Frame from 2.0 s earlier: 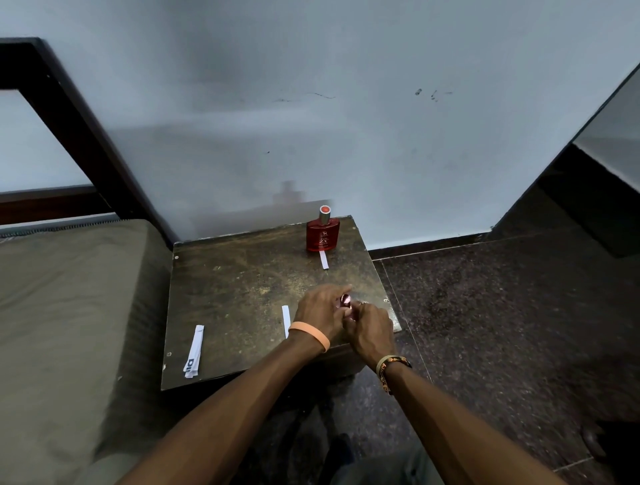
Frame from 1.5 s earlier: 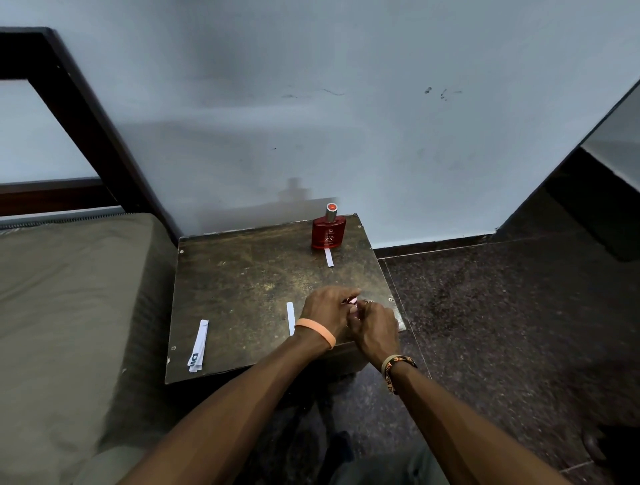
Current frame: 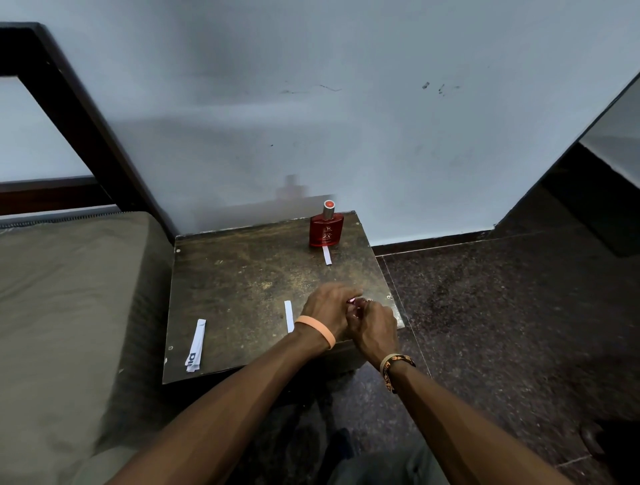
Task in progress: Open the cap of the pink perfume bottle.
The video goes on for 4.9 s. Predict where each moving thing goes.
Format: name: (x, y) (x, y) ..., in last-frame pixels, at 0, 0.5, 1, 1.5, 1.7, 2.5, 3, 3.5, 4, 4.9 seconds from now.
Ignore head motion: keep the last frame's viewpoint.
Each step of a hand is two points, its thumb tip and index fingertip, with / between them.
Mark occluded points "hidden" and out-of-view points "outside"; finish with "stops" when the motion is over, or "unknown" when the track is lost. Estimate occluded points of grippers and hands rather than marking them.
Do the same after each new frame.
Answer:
shiny pink bottle cap: (353, 301) (349, 296) (350, 297) (350, 299) (349, 296) (350, 297) (350, 298) (349, 297) (349, 295) (243, 272)
left hand: (351, 304)/(360, 285) (353, 303)/(355, 274) (353, 302)/(354, 281) (348, 304)/(355, 283) (352, 304)/(353, 279) (352, 302)/(354, 277) (351, 303)/(355, 279) (345, 305)/(350, 272) (347, 303)/(353, 293) (244, 284)/(243, 262)
right hand: (353, 310)/(349, 317) (351, 311)/(348, 317) (352, 313)/(349, 317) (349, 310)/(348, 317) (351, 311)/(348, 316) (351, 313)/(347, 317) (351, 310)/(348, 316) (346, 309)/(346, 312) (349, 308)/(348, 293) (255, 293)/(233, 266)

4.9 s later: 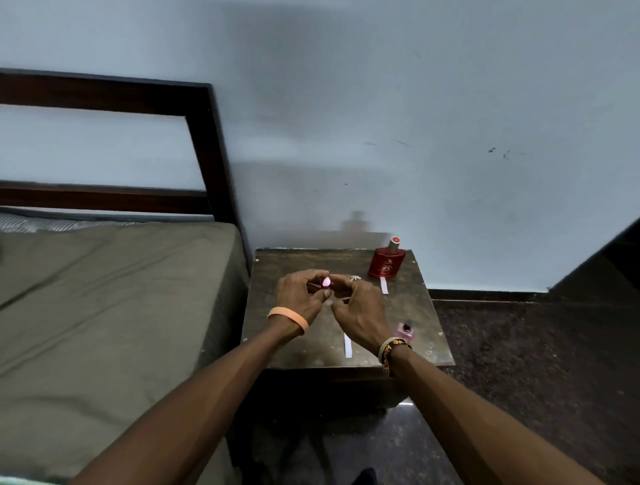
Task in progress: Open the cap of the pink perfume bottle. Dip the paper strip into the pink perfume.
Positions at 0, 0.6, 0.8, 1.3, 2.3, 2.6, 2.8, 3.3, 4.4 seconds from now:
shiny pink bottle cap: (326, 283) (264, 293) (263, 296) (264, 302) stops
white paper strip: (348, 346) (348, 346) (348, 346) (348, 346) (348, 346) (349, 346) (345, 342) (355, 327) (390, 326)
left hand: (328, 293)/(329, 275) (264, 300)/(264, 285) (264, 302)/(264, 289) (265, 311)/(259, 285) (345, 318)/(346, 321) (345, 318)/(346, 320) (344, 316)/(345, 319) (359, 308)/(361, 309) (389, 306)/(390, 305)
right hand: (337, 302)/(322, 276) (266, 304)/(256, 293) (267, 308)/(254, 298) (279, 311)/(274, 289) (348, 332)/(347, 329) (348, 331)/(351, 324) (345, 322)/(346, 326) (353, 308)/(354, 320) (424, 318)/(427, 303)

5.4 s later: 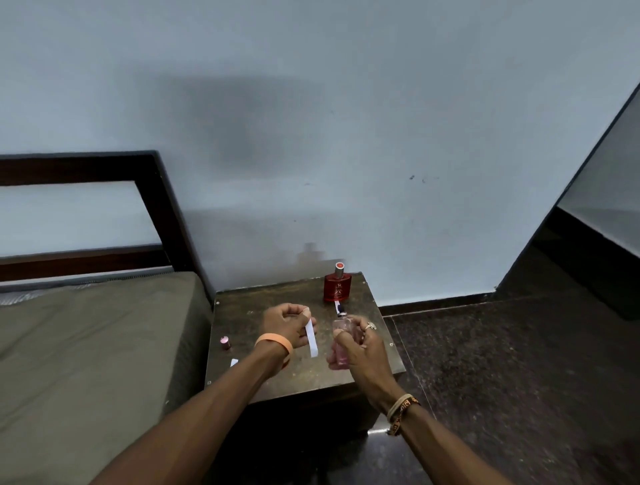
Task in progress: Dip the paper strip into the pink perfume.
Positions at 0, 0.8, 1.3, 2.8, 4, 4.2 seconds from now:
pink perfume bottle: (343, 342) (335, 329) (315, 316) (326, 316) (361, 340) (364, 339)
white paper strip: (311, 338) (286, 299) (286, 300) (281, 338) (349, 352) (354, 352)
left hand: (308, 311)/(309, 314) (281, 266)/(279, 267) (284, 267)/(280, 266) (284, 307)/(287, 309) (350, 338)/(350, 339) (354, 339)/(355, 339)
right hand: (337, 332)/(339, 321) (323, 324)/(326, 269) (298, 323)/(295, 270) (313, 321)/(318, 293) (356, 343)/(356, 330) (357, 341)/(361, 329)

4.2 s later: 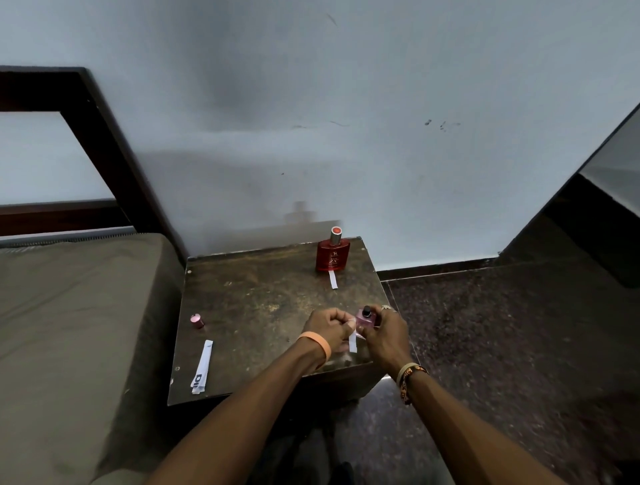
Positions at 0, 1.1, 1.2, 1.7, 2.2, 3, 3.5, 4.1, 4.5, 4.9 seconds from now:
shiny pink bottle cap: (197, 320) (197, 320) (197, 320) (197, 320) (194, 320) (238, 303) (337, 287) (375, 297) (374, 308) (371, 313)
white paper strip: (353, 340) (223, 330) (195, 333) (173, 343) (185, 334) (225, 317) (330, 304) (369, 317) (367, 329) (365, 331)
left hand: (353, 324)/(354, 325) (220, 310)/(219, 312) (192, 314)/(192, 316) (167, 325)/(168, 325) (179, 321)/(179, 318) (222, 299)/(222, 298) (330, 284)/(329, 283) (369, 300)/(370, 298) (367, 310)/(369, 308) (365, 314)/(367, 313)
right hand: (356, 325)/(361, 310) (295, 308)/(295, 279) (265, 308)/(264, 286) (193, 326)/(200, 310) (200, 326)/(192, 327) (248, 311)/(233, 306) (341, 293)/(333, 273) (381, 307)/(368, 289) (382, 317)/(365, 302) (378, 321)/(365, 303)

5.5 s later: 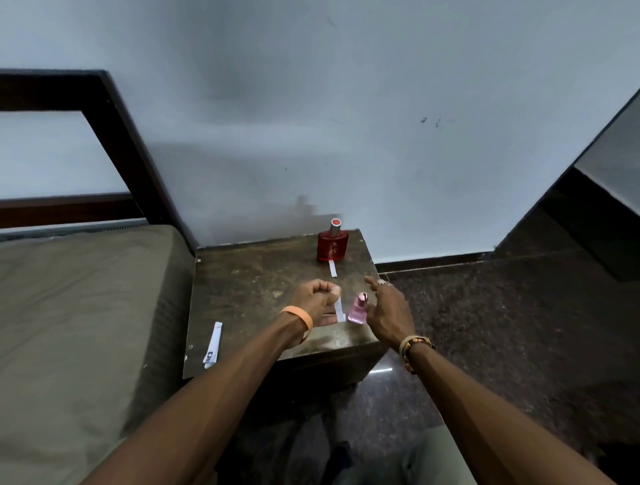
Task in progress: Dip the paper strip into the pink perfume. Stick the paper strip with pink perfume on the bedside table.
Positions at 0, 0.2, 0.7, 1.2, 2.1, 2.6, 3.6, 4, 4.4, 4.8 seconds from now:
white paper strip: (339, 309) (326, 309) (297, 292) (293, 260) (307, 166) (309, 172) (331, 154) (294, 115) (336, 145) (278, 97)
left hand: (338, 292)/(338, 292) (326, 289)/(328, 292) (296, 275)/(289, 261) (254, 254)/(258, 245) (243, 154)/(239, 144) (252, 171)/(245, 142) (221, 108)/(211, 70) (221, 115)/(209, 79) (223, 121)/(212, 87) (214, 124)/(201, 88)
right hand: (365, 303)/(365, 277) (363, 285)/(364, 270) (293, 259)/(293, 283) (319, 257)/(320, 282) (329, 135)/(324, 153) (321, 143)/(322, 151) (327, 120)/(333, 147) (337, 70)/(329, 82) (352, 98)/(347, 104) (321, 77)/(312, 84)

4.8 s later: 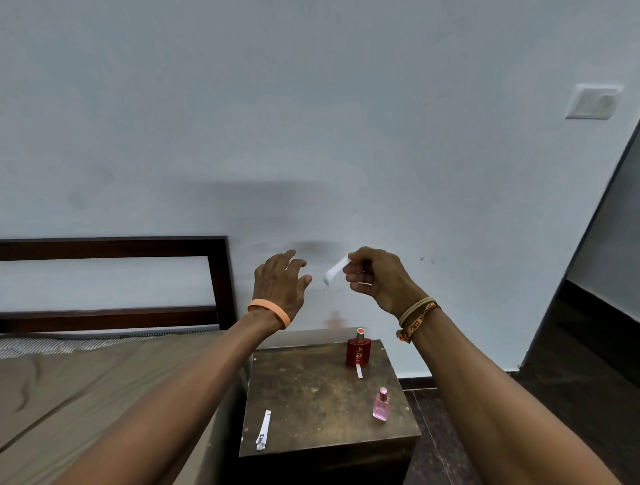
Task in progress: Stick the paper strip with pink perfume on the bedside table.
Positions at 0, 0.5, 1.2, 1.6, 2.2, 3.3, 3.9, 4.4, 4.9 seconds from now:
white paper strip: (336, 271) (341, 290) (331, 288) (340, 276) (331, 313) (301, 371) (298, 378) stops
left hand: (306, 277)/(301, 262) (305, 281)/(301, 266) (304, 288)/(300, 273) (300, 289)/(298, 276) (314, 297)/(322, 297) (300, 370)/(300, 368) (305, 381)/(300, 379) stops
right hand: (352, 265)/(349, 267) (346, 276)/(343, 280) (342, 273)/(337, 279) (349, 273)/(346, 277) (334, 300)/(334, 306) (303, 357)/(303, 362) (300, 365)/(301, 370) stops

